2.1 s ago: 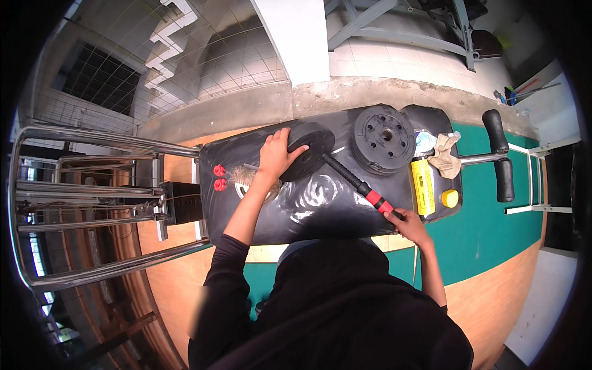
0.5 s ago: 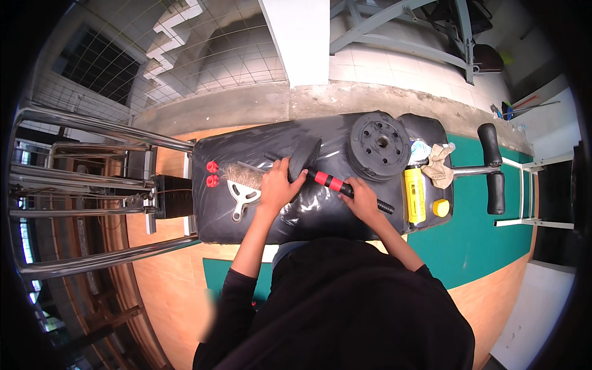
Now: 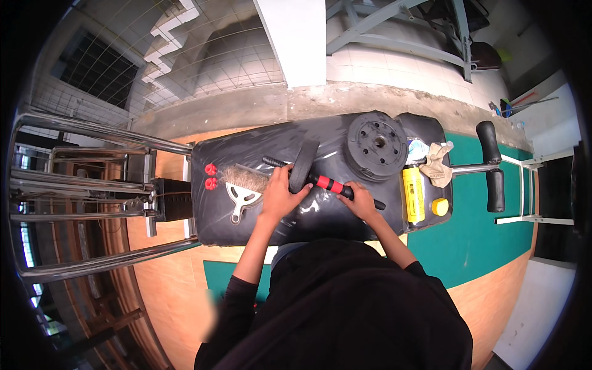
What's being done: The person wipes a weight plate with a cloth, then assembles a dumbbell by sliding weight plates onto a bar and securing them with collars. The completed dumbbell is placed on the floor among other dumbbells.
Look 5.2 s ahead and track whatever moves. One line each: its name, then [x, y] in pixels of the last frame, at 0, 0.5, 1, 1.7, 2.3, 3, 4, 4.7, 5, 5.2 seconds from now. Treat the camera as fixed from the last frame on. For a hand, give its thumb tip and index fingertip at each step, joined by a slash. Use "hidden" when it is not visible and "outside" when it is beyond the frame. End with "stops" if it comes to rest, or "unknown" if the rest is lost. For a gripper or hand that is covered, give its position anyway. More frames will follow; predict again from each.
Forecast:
dumbbell bar with red and black grip: [330, 185] [327, 185] [328, 185] [329, 184] [325, 183] [317, 183] [331, 187] stops
black weight plate: [378, 142] [378, 142] [378, 142] [378, 142] [374, 139] [346, 107] [251, 146] [259, 140] stops
black weight plate: hidden hidden hidden hidden hidden [377, 149] [377, 149] [382, 146] [411, 150] [420, 153]
left hand: [310, 185]/[290, 166] [307, 174]/[288, 164] [308, 173]/[289, 165] [293, 159]/[285, 154] [396, 173]/[385, 138] [357, 89]/[350, 94] [248, 122]/[253, 133] [251, 117]/[259, 128] stops
right hand: [339, 197]/[346, 187] [339, 200]/[348, 184] [359, 165]/[373, 145] [354, 171]/[372, 135] [381, 188]/[390, 185] [342, 201]/[349, 193] [352, 206]/[365, 194] [379, 174]/[392, 141] [426, 156]/[427, 148] [427, 162]/[425, 154]

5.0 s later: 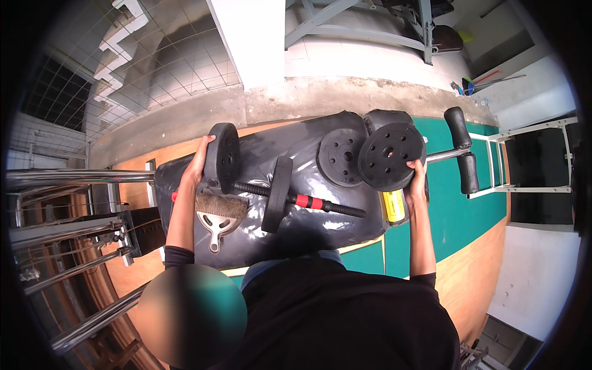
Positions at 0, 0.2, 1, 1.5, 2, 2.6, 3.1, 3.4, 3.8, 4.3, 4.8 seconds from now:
black weight plate: [278, 194] [278, 194] [278, 194] [278, 194] [278, 194] [278, 194] [278, 194] [283, 194] [281, 196] [269, 196] [293, 191]
black weight plate: [223, 158] [223, 157] [319, 110] [347, 156] [351, 159] stops
black weight plate: [391, 156] [401, 159] [427, 193] [450, 215] [413, 199] [205, 194] [210, 176] [236, 186] [254, 190] [253, 194] [266, 193]
left hand: [214, 135]/[222, 143] [214, 134]/[220, 141] [343, 113]/[314, 94] [360, 189]/[353, 150] [392, 213]/[390, 199] [194, 223]/[190, 203] [204, 180]/[194, 167] [235, 187]/[222, 169] [260, 189]/[249, 170] [237, 178]/[250, 172] [265, 189]/[268, 176]
right hand: [407, 162]/[406, 151] [408, 167]/[404, 157] [433, 203]/[429, 195] [452, 225]/[450, 212] [432, 212]/[418, 192] [263, 198]/[256, 179] [318, 211]/[327, 194] [321, 207]/[328, 194] [320, 209]/[328, 199] [308, 203]/[316, 192] [323, 189]/[330, 192]

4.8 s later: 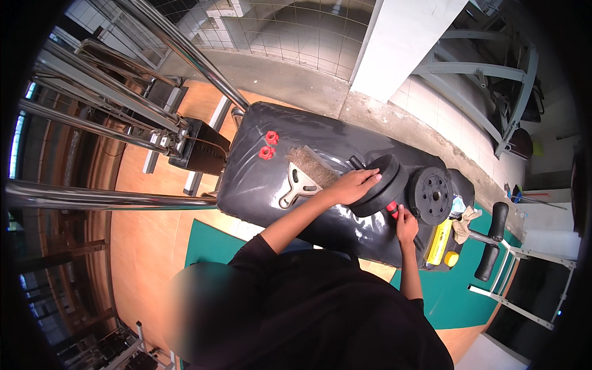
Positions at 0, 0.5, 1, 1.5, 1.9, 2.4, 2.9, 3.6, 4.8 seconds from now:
red dumbbell collar: [266, 153] [267, 152] [321, 161] [353, 161] [352, 167] [353, 165] [351, 166] [357, 170] [364, 175]
left hand: [378, 177]/[377, 169] [271, 158]/[264, 147] [321, 160]/[322, 155] [354, 169]/[354, 157] [351, 162]/[351, 162] [352, 170]/[354, 155] [348, 177]/[342, 155] [343, 179]/[336, 146] [358, 179]/[345, 149]

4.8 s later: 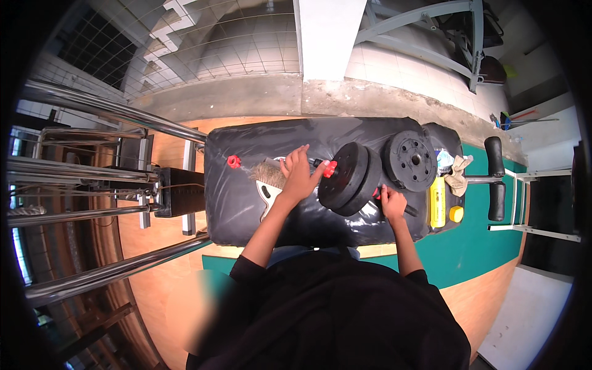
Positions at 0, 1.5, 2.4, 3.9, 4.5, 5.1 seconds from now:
left hand: [328, 173]/[305, 148] [325, 171]/[311, 145] [325, 179]/[328, 164] [325, 179]/[330, 170] [327, 179]/[333, 168] [337, 193]/[336, 177]
right hand: [382, 186]/[382, 194] [380, 187]/[380, 197] [379, 183]/[380, 196] [379, 186]/[381, 196] [383, 185]/[383, 195] [393, 189]/[402, 179]

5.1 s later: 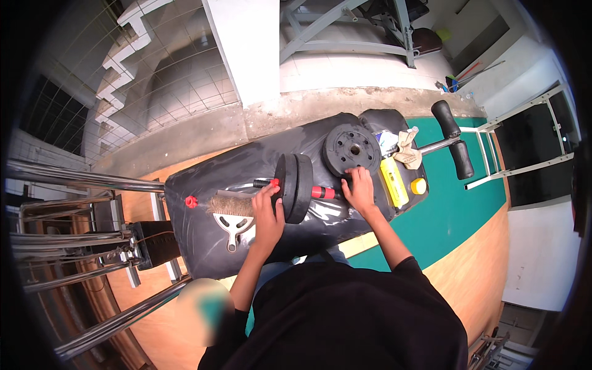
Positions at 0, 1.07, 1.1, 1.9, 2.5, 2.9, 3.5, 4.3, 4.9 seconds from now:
dumbbell bar with red and black grip: [323, 192] [311, 194] stops
black weight plate: [302, 189] [289, 184] [289, 184] [284, 184] [282, 183] [283, 182] stops
black weight plate: [354, 150] [391, 185] [393, 189] [370, 203] [341, 202] stops
black weight plate: [286, 188] [273, 184] [274, 184] [268, 180] [266, 180] [267, 178] stops
black weight plate: hidden [350, 148] [350, 148] [350, 148] [350, 148] [348, 146] [373, 157] [377, 212] [356, 210]
left hand: [284, 201]/[278, 186] [288, 200]/[259, 176] [288, 201]/[259, 177] [287, 199]/[256, 179] [284, 191]/[254, 179] [283, 192]/[252, 179] [285, 190]/[253, 176] [287, 189]/[256, 175] [290, 187]/[256, 177]
right hand: [343, 181]/[349, 169] [395, 187]/[403, 177] [395, 191]/[403, 180] [372, 209]/[384, 199] [355, 179]/[355, 187] [345, 178]/[343, 142] [376, 157]/[379, 146] [389, 192]/[383, 201] [358, 213]/[360, 207]

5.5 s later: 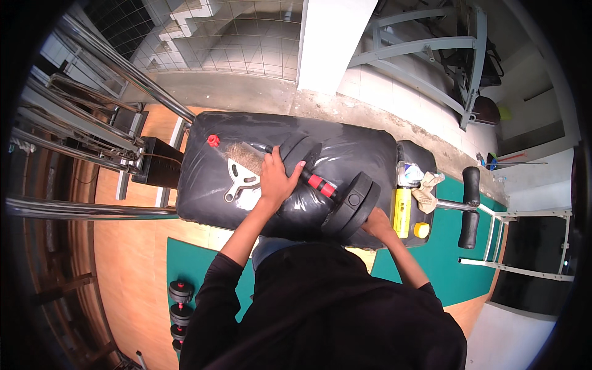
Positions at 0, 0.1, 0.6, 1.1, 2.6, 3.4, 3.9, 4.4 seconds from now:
dumbbell bar with red and black grip: [322, 185] [325, 180] [334, 173] [344, 184] [334, 176] stops
black weight plate: [305, 159] [306, 156] [305, 156] [320, 180] [313, 173] stops
black weight plate: [347, 203] [352, 194] [359, 178] [368, 188] [356, 181] stops
black weight plate: [291, 151] [291, 150] [292, 155] [305, 178] [298, 171] stops
black weight plate: [361, 210] [367, 201] [376, 180] [386, 187] [371, 184] stops
red dumbbell collar: [214, 141] [214, 141] [214, 141] [219, 142] [398, 170] [381, 186] [383, 186] [376, 189]
left hand: [304, 164]/[277, 146] [304, 163]/[275, 147] [307, 170]/[282, 157] [225, 144]/[216, 135] [383, 175]/[385, 156] [375, 175]/[379, 164] stops
right hand: [358, 221]/[361, 212] [367, 209]/[370, 203] [375, 184]/[379, 180] [381, 191]/[384, 186] [395, 169]/[393, 161] [381, 186]/[376, 180] [377, 193]/[380, 181] [382, 171]/[367, 188]

